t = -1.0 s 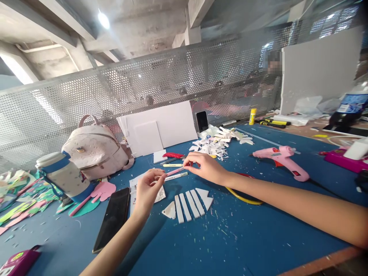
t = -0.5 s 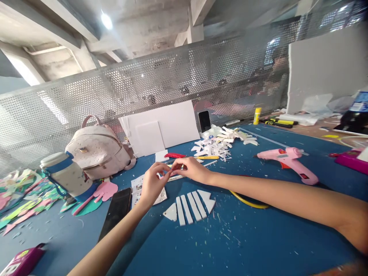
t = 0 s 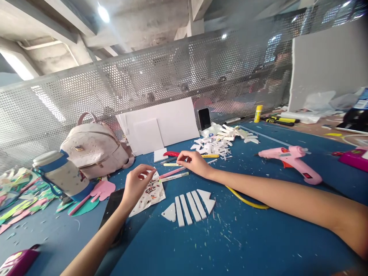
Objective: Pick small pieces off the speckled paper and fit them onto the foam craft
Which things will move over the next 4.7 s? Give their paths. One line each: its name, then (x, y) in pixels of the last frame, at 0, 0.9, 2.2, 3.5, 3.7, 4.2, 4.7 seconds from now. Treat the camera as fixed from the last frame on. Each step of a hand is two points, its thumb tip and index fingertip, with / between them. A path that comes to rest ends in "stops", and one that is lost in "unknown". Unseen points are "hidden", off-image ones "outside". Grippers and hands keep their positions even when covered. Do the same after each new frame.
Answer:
left hand: (155, 170)/(155, 173) (136, 180)/(140, 179) (147, 179)/(150, 180) (163, 179)/(163, 180) (163, 180)/(164, 180) (153, 175)/(156, 174) (161, 180)/(163, 179)
right hand: (177, 162)/(178, 163) (176, 167)/(177, 168) (176, 167)/(178, 168) (176, 176)/(176, 177) stops

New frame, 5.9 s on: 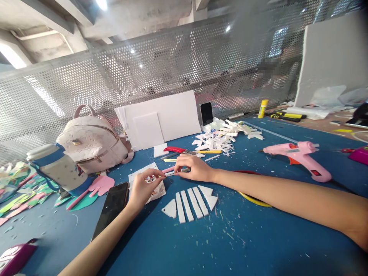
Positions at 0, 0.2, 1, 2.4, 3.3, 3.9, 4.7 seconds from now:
left hand: (162, 177)/(164, 178) (163, 177)/(164, 178) (162, 178)/(164, 178) (166, 178)/(167, 179) (167, 174)/(164, 172) (134, 158)/(128, 156) (157, 172)/(157, 170)
right hand: (177, 173)/(177, 175) (177, 173)/(177, 174) (177, 173)/(177, 174) (176, 174)/(177, 176) (176, 172)/(177, 173) (179, 168)/(179, 168) (181, 165)/(177, 164)

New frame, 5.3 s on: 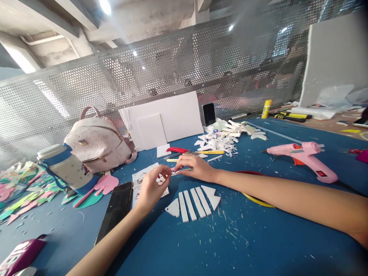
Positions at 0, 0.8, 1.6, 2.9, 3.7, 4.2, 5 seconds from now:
left hand: (167, 177)/(171, 174) (167, 174)/(172, 168) (150, 179)/(153, 182) (163, 176)/(163, 177) (170, 180)/(171, 176) stops

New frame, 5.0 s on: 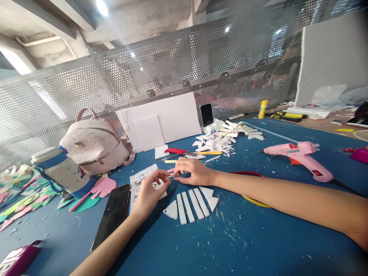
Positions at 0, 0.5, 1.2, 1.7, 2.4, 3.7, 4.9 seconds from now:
left hand: (168, 182)/(169, 177) (168, 182)/(170, 177) (168, 183)/(170, 177) (169, 181)/(170, 177) (170, 181)/(170, 179) (168, 180)/(171, 180) (154, 170)/(152, 167)
right hand: (176, 178)/(176, 178) (176, 178)/(176, 179) (176, 178)/(176, 179) (177, 178)/(176, 179) (177, 178)/(177, 179) (177, 180)/(175, 180) (178, 170)/(168, 169)

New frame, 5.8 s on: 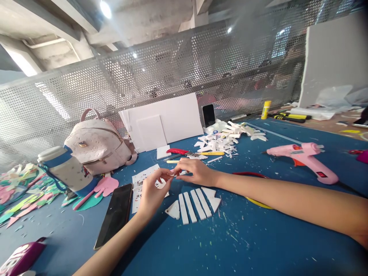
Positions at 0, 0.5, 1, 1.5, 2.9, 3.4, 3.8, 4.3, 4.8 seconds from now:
left hand: (170, 179)/(173, 176) (169, 177)/(170, 169) (141, 181)/(141, 184) (143, 185)/(144, 187) unknown

